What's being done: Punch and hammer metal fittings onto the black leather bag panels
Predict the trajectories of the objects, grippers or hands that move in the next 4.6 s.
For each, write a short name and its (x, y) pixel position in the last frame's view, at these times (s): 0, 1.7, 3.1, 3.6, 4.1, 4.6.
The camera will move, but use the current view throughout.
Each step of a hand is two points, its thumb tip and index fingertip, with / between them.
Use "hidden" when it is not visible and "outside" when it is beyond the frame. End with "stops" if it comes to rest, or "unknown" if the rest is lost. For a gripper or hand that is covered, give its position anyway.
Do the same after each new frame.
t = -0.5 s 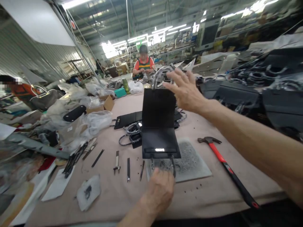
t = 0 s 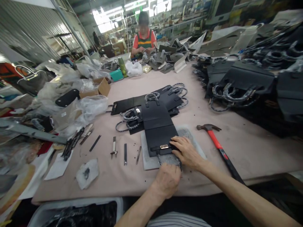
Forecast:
wide silver two-prong punch: (114, 147) (114, 147) (143, 148) (143, 152) (146, 149) (148, 146)
left hand: (178, 175)/(178, 174) (117, 139)/(113, 146) (149, 149)/(147, 148) (149, 152)/(147, 150) (151, 150)/(150, 148) (153, 149)/(153, 148)

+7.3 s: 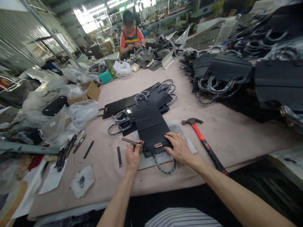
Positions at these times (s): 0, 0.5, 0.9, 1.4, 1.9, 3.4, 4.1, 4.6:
claw hammer with red and black handle: (204, 142) (204, 142) (204, 142) (204, 142) (204, 142) (202, 142) (206, 138) (240, 131)
wide silver two-prong punch: (134, 143) (159, 137) (160, 139) (162, 141) (162, 142) (167, 136) (169, 134) (169, 135)
left hand: (140, 142)/(140, 141) (165, 139)/(164, 136) (167, 140)/(166, 137) (169, 141)/(168, 139) (169, 141)/(168, 140) (170, 140)/(172, 138) stops
right hand: (166, 147)/(164, 136) (176, 143)/(173, 137) (177, 143)/(172, 137) (177, 143)/(172, 136) (177, 142)/(172, 137) (196, 136)/(195, 132) (206, 133)/(206, 140) (232, 136)/(240, 144)

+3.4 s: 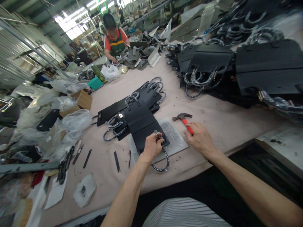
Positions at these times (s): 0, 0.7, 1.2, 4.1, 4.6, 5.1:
claw hammer with red and black handle: (194, 136) (196, 132) (219, 124) (199, 132) stops
wide silver two-prong punch: (158, 136) (161, 132) (162, 132) (102, 155) stops
left hand: (162, 140)/(163, 137) (162, 140)/(163, 138) (162, 140)/(163, 139) (135, 151)/(134, 149) (145, 152)/(146, 151) (145, 153)/(147, 153)
right hand: (185, 132)/(184, 128) (192, 129)/(192, 136) (201, 134)/(212, 139) (164, 146)/(160, 142) (161, 144)/(159, 142) (159, 144)/(159, 147)

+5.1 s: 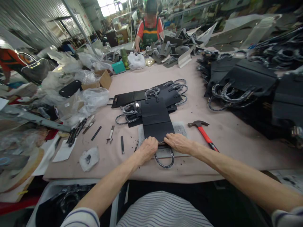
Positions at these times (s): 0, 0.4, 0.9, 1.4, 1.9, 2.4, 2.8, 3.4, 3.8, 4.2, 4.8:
dark flat metal punch: (122, 145) (122, 145) (122, 145) (122, 144) (123, 144) (134, 142) (144, 137) (151, 138) (152, 138) (153, 138) (154, 140)
left hand: (153, 145)/(154, 146) (148, 147)/(153, 149) (130, 146)/(133, 144) (125, 146)/(122, 148) (127, 145)/(125, 145) (135, 142)/(136, 140) (149, 138)/(147, 137) (154, 140)/(155, 138) (155, 141)/(155, 138) (156, 140)/(157, 138) (157, 141)/(159, 139)
right hand: (169, 142)/(167, 144) (176, 141)/(170, 146) (174, 143)/(171, 136) (174, 145)/(170, 138) (174, 144)/(170, 140) stops

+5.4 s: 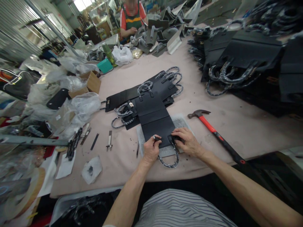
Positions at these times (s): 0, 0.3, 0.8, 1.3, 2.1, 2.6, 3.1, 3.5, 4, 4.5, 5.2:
claw hammer with red and black handle: (215, 133) (211, 131) (214, 131) (212, 135) (190, 144) (197, 130) (191, 134) (211, 137) (213, 141) stops
left hand: (158, 140)/(161, 139) (159, 140)/(161, 138) (158, 141)/(161, 139) (159, 141)/(162, 139) (159, 140)/(161, 139) (160, 140)/(162, 139) (160, 140)/(162, 139) (159, 140)/(161, 139) (157, 139)/(159, 138) (154, 138)/(155, 137) (159, 139)/(160, 137)
right hand: (176, 140)/(171, 136) (198, 129)/(198, 123) (206, 129)/(210, 129) (200, 126)/(205, 129) (182, 141)/(188, 146) (184, 135)/(192, 141) (183, 133)/(191, 139) (203, 132)/(206, 136) (171, 143)/(167, 135) stops

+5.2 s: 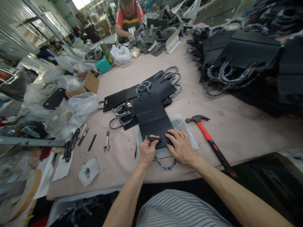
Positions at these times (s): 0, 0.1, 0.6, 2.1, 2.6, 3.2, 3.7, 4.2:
claw hammer with red and black handle: (210, 142) (210, 142) (210, 142) (216, 131) (199, 148) (205, 145) (210, 143) (210, 143)
dark flat metal punch: (152, 138) (153, 139) (155, 138) (161, 136) (160, 142) (145, 138) (132, 134) (117, 144)
left hand: (156, 140)/(157, 138) (157, 140)/(158, 138) (159, 140)/(161, 139) (161, 141)/(163, 140) (161, 142)/(164, 139) unknown
right hand: (169, 144)/(166, 136) (169, 144)/(166, 135) (168, 144)/(165, 136) (199, 145)/(205, 150) (193, 155)/(201, 157) unknown

